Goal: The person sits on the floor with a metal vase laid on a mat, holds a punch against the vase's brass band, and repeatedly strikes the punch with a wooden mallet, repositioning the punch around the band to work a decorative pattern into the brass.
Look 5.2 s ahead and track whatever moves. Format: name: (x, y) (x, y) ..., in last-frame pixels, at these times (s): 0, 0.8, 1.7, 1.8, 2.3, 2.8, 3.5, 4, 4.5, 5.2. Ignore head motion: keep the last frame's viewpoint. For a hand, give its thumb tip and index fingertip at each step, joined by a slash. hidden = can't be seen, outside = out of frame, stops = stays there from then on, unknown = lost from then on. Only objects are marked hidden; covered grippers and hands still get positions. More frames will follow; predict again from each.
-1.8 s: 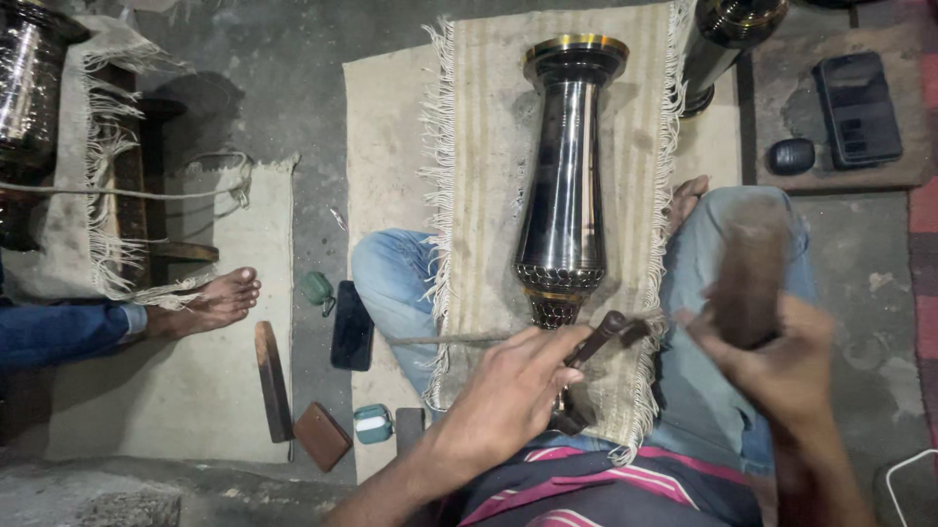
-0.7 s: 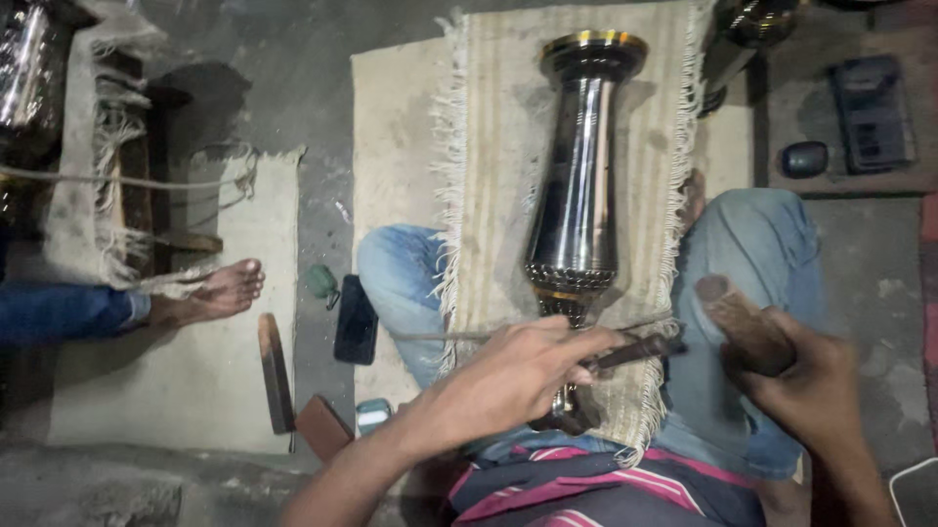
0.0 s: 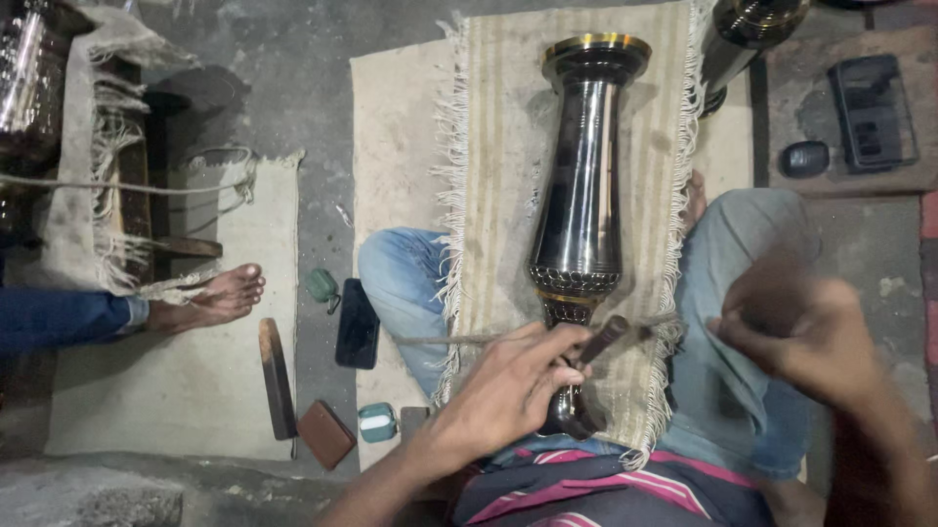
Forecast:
wooden mallet stick: (772, 297) (612, 285) (690, 329) (821, 298) (720, 308) (770, 311) (603, 279) (571, 335) (544, 472) (742, 335)
dark metal punch: (598, 344) (567, 347) (609, 364) (619, 367) (610, 363) (607, 373) (545, 340) (515, 338) (505, 324) (572, 346)
dark metal vase with brass bands: (580, 228) (580, 228) (580, 228) (580, 228) (580, 228) (580, 228) (580, 228) (580, 228) (580, 228) (555, 229)
left hand: (573, 374)/(580, 340) (568, 375)/(559, 338) (581, 386)/(593, 352) (578, 391)/(596, 357) (581, 381)/(600, 348) (573, 385)/(598, 355) (555, 371)/(554, 357) (546, 372)/(540, 356) (535, 349)/(520, 319) (569, 377)/(557, 334)
right hand: (732, 341)/(733, 311) (706, 309)/(689, 260) (743, 368)/(726, 328) (742, 358)/(734, 330) (740, 337)/(738, 298) (707, 330)/(722, 299) (684, 304)/(668, 262) (673, 345)/(624, 294) (615, 463)/(591, 416) (630, 365)/(643, 324)

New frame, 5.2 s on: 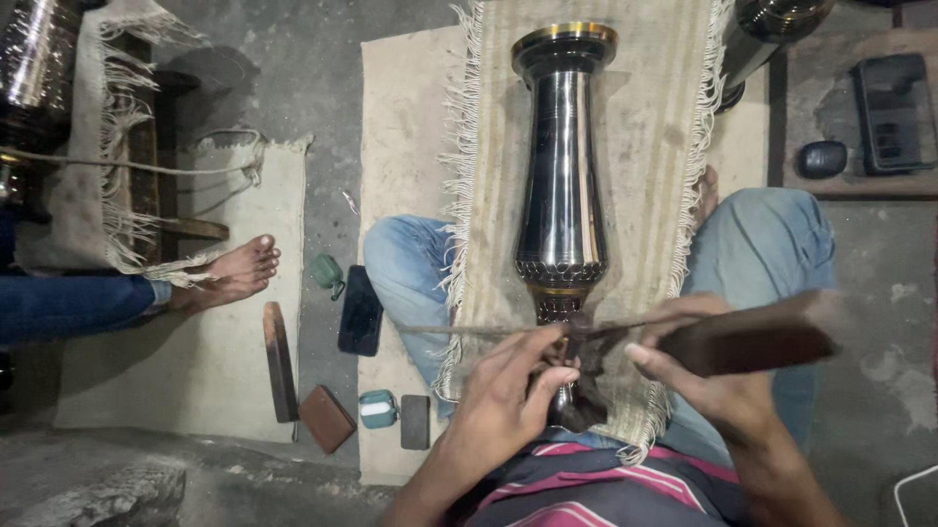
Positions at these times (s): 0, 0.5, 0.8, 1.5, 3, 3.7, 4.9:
wooden mallet stick: (747, 337) (814, 223) (673, 306) (710, 311) (593, 286) (664, 301) (697, 313)
dark metal punch: (575, 341) (582, 333) (583, 345) (613, 344) (554, 338) (589, 350) (610, 359)
left hand: (570, 372)/(561, 328) (574, 366)/(569, 325) (573, 370)/(577, 331) (583, 376)/(596, 334) (559, 367)/(555, 340) (576, 372)/(580, 335) (562, 374)/(595, 344)
right hand: (632, 362)/(648, 322) (697, 287)/(726, 261) (706, 325)/(716, 275) (735, 355)/(741, 323) (677, 306)/(658, 263) (716, 332)/(707, 281) (741, 341)/(735, 293)

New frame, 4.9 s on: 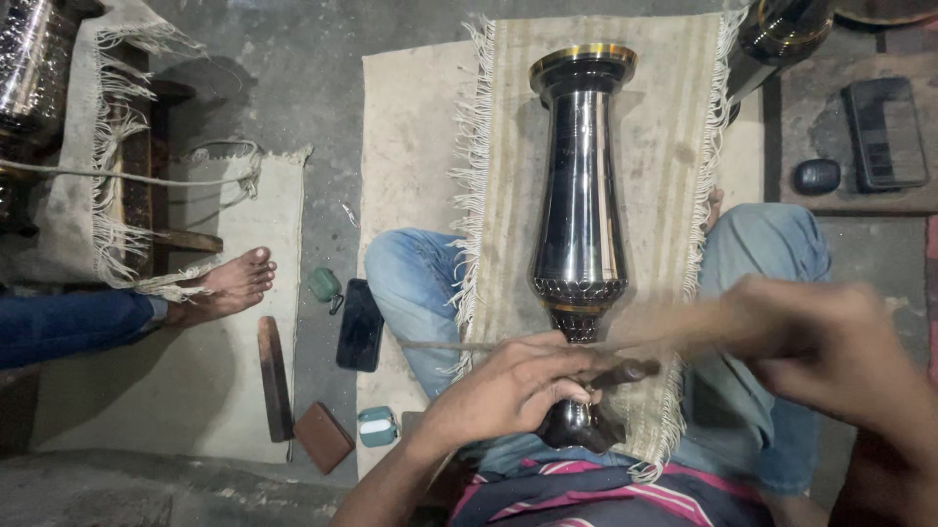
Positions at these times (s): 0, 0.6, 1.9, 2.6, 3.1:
wooden mallet stick: (701, 328) (622, 256) (727, 352) (707, 300) (680, 255)
dark metal punch: (619, 375) (555, 349) (612, 384) (551, 343) (560, 338)
left hand: (570, 390)/(603, 360) (568, 381)/(568, 362) (578, 401)/(596, 376) (567, 370)/(554, 343) (570, 369)/(561, 341)
right hand: (744, 355)/(738, 308) (719, 304)/(684, 254) (802, 387)/(749, 304) (678, 348)/(699, 275) (737, 327)/(683, 251)

